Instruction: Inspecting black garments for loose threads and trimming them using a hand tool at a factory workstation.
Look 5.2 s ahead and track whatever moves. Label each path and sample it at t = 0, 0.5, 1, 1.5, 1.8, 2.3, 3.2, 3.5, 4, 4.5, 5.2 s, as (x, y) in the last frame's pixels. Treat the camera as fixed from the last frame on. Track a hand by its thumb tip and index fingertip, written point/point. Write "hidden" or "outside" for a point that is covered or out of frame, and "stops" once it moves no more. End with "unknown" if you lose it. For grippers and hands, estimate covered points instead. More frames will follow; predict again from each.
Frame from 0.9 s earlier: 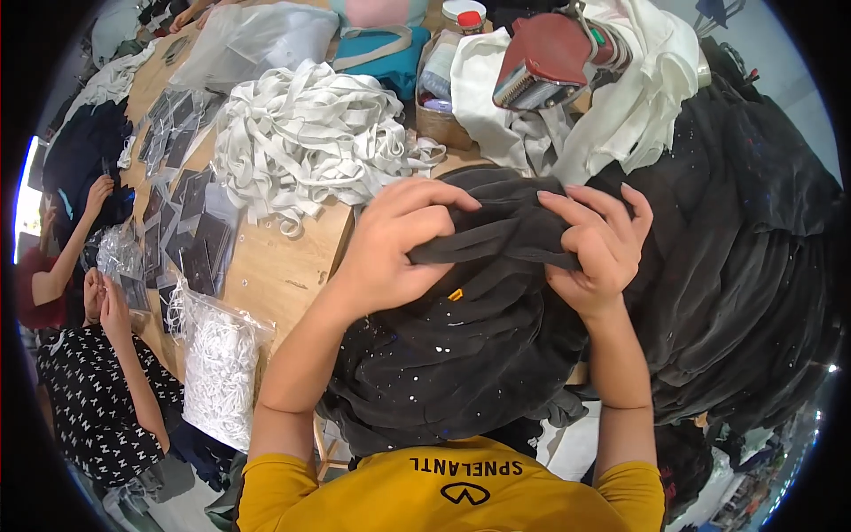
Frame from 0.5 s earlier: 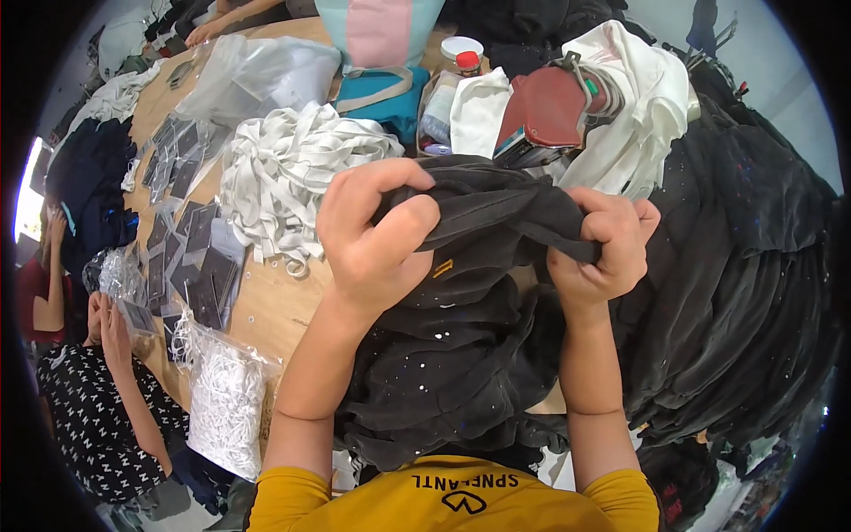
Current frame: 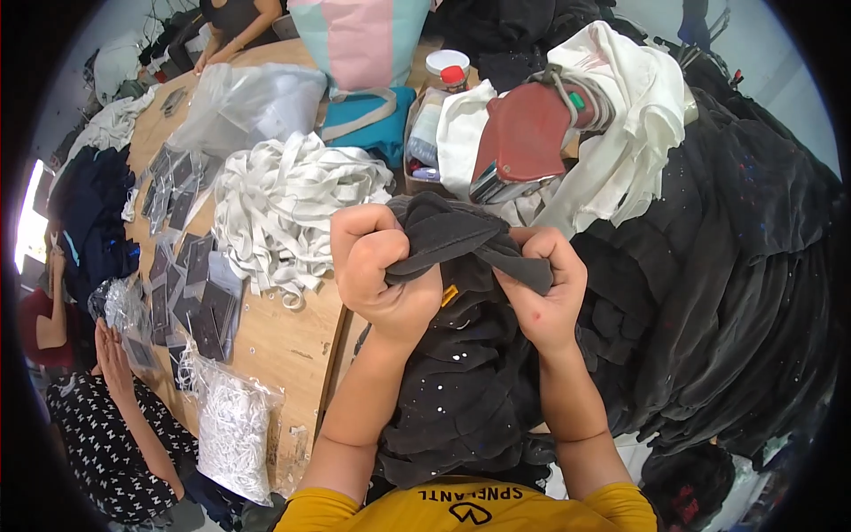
black paint-speckled hoodie: (463, 339) (472, 341) (473, 349) (455, 385) (464, 387) (460, 400) (472, 366) (448, 348) (478, 369) (466, 371) (449, 356)
left hand: (426, 233)/(405, 248) (428, 243)/(415, 259) (459, 255)/(447, 262) (451, 326)/(425, 337) (430, 344)/(405, 361) (407, 329)/(365, 330) (419, 271)/(387, 257) (338, 370)/(325, 347) (434, 453)/(424, 415) (394, 364)/(455, 328) (436, 424)/(436, 416)
right hand: (491, 266)/(524, 271) (513, 252)/(546, 258) (532, 287)/(555, 274) (489, 336)/(494, 312) (635, 302)/(595, 345) (443, 367)/(450, 312) (533, 255)/(554, 222) (580, 381)/(581, 368) (710, 360)/(706, 336) (541, 498)/(534, 464) (500, 396)/(487, 392)

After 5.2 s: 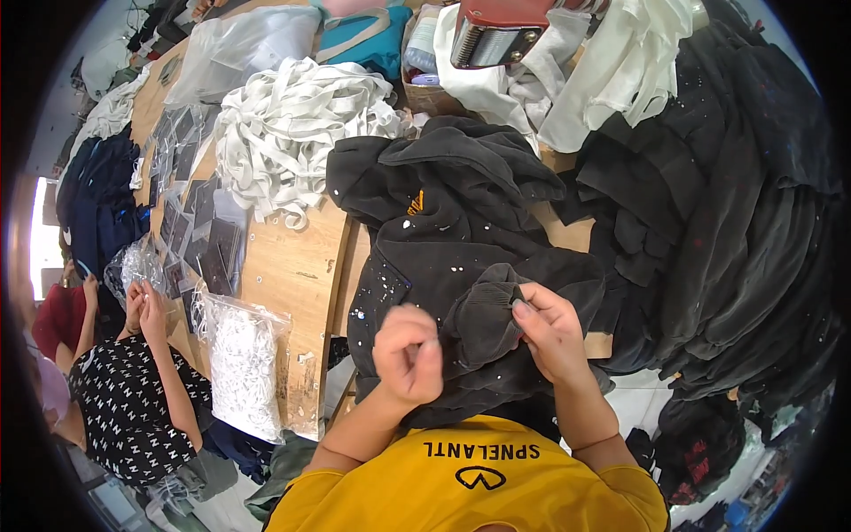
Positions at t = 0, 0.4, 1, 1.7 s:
black paint-speckled hoodie: (459, 263) (458, 267) (461, 264) (461, 236)
left hand: (441, 335)/(441, 325) (486, 339)/(472, 314) (428, 273)/(469, 269) (421, 211)/(475, 177)
right hand: (513, 306)/(499, 302) (509, 340)/(511, 334) (523, 319)/(492, 279) (542, 223)/(527, 182)

